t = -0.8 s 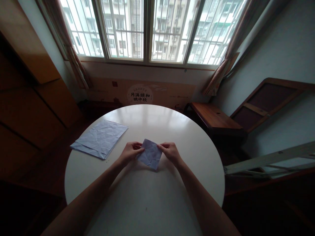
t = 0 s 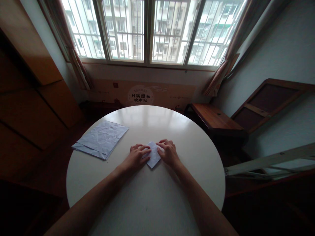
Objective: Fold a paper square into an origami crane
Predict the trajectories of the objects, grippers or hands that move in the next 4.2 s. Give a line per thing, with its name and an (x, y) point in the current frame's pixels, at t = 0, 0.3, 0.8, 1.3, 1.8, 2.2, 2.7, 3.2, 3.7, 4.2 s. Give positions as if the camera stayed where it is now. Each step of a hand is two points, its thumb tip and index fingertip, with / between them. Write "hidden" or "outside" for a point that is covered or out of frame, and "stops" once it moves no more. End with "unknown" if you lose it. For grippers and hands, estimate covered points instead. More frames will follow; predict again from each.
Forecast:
small folded lavender paper square: (152, 154) (152, 154) (151, 154) (151, 154) (148, 157) (149, 156) (149, 155) (145, 147) (146, 147) (147, 145)
left hand: (150, 158)/(153, 151) (149, 158)/(153, 151) (149, 158)/(153, 151) (146, 154)/(147, 152) (147, 155)/(151, 151) (148, 158)/(149, 152) (148, 157)/(148, 152) (142, 149)/(145, 145) (146, 153)/(146, 145) (146, 154)/(148, 151)
right hand: (158, 148)/(155, 144) (154, 151)/(153, 144) (155, 150)/(152, 143) (152, 150)/(152, 143) (148, 153)/(146, 148) (151, 151)/(152, 145) (153, 152)/(155, 143) (152, 152)/(150, 147) (153, 152)/(150, 150) (156, 150)/(151, 148)

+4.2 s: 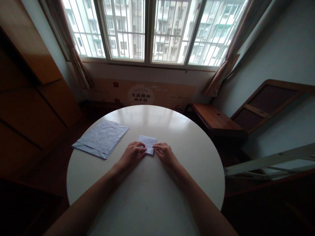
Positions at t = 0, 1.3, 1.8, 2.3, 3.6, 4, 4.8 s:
left hand: (147, 154)/(149, 151) (147, 154)/(150, 152) (144, 152)/(148, 145) (143, 152)/(145, 145) (144, 154)/(146, 145) (144, 155)/(146, 145) (138, 147)/(141, 143)
right hand: (156, 150)/(152, 148) (154, 147)/(154, 141) (151, 154)/(151, 147) (153, 150)/(155, 143) (154, 152)/(154, 143) (156, 151)/(157, 143) (156, 151)/(157, 143)

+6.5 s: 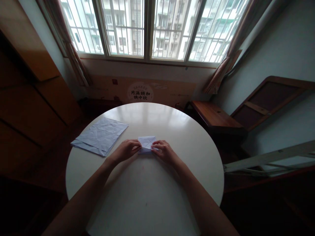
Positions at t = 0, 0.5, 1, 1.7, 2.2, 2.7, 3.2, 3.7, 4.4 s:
left hand: (141, 148)/(143, 150) (143, 154)/(143, 154) (143, 156)/(143, 154) (143, 154)/(142, 154) (141, 151)/(141, 152) (142, 150)/(143, 152) (142, 148)/(142, 150) (145, 151)/(145, 153) (148, 158)/(151, 150)

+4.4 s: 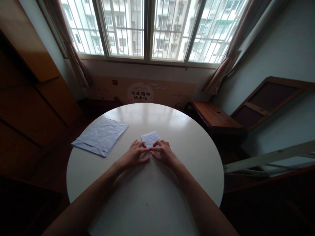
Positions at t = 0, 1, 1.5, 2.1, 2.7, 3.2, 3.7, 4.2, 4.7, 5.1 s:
small folded lavender paper square: (150, 140) (151, 141) (152, 141) (152, 144) (153, 146) (152, 146) (151, 145) (153, 147) (152, 146) (150, 142)
left hand: (148, 159)/(152, 151) (147, 154)/(151, 151) (145, 147)/(146, 140) (149, 153)/(152, 148) (148, 156)/(152, 149) (145, 151)/(147, 146) (149, 155)/(151, 148) (149, 155)/(151, 151) (151, 159)/(153, 160) (149, 156)/(152, 157)
right hand: (152, 153)/(148, 150) (153, 149)/(153, 151) (156, 146)/(157, 150) (153, 147)/(150, 146) (153, 145)/(151, 139) (156, 147)/(155, 139) (151, 154)/(151, 145) (161, 146)/(160, 140) (158, 146)/(157, 147) (159, 147)/(153, 145)

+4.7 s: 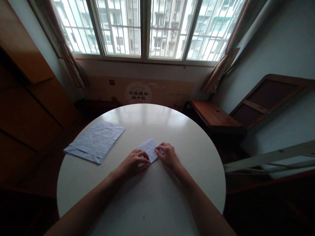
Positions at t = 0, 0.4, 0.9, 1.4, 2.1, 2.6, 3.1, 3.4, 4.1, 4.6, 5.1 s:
small folded lavender paper square: (149, 150) (147, 146) (145, 145) (146, 144) (146, 144) (152, 154) (153, 154) (154, 155) (153, 154) (153, 155) (148, 149)
left hand: (148, 165)/(151, 165) (146, 162)/(149, 162) (147, 161)/(150, 161) (142, 155)/(145, 153) (144, 156)/(147, 152) (152, 170)/(156, 167) (143, 158)/(147, 156) (142, 158)/(147, 156) (143, 156)/(146, 150) (148, 163)/(152, 156) (141, 155)/(141, 150)
right hand: (156, 150)/(154, 151) (156, 151)/(151, 149) (154, 154)/(148, 154) (155, 152)/(150, 151) (155, 154)/(150, 151) (153, 156)/(150, 148) (152, 155)/(151, 144) (152, 153)/(154, 143) (154, 153)/(154, 144) unknown

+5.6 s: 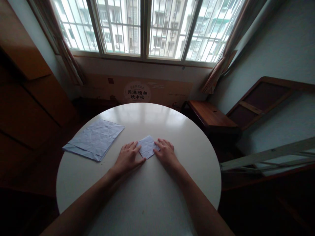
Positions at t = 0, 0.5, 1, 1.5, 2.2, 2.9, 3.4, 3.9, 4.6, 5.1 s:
left hand: (144, 159)/(142, 147) (144, 158)/(144, 146) (145, 160)/(151, 154) (145, 161)/(151, 154) (145, 161)/(151, 154) (145, 161)/(151, 154) (145, 161)/(151, 155) (145, 161)/(151, 155) (145, 161)/(151, 154) (142, 160)/(148, 154)

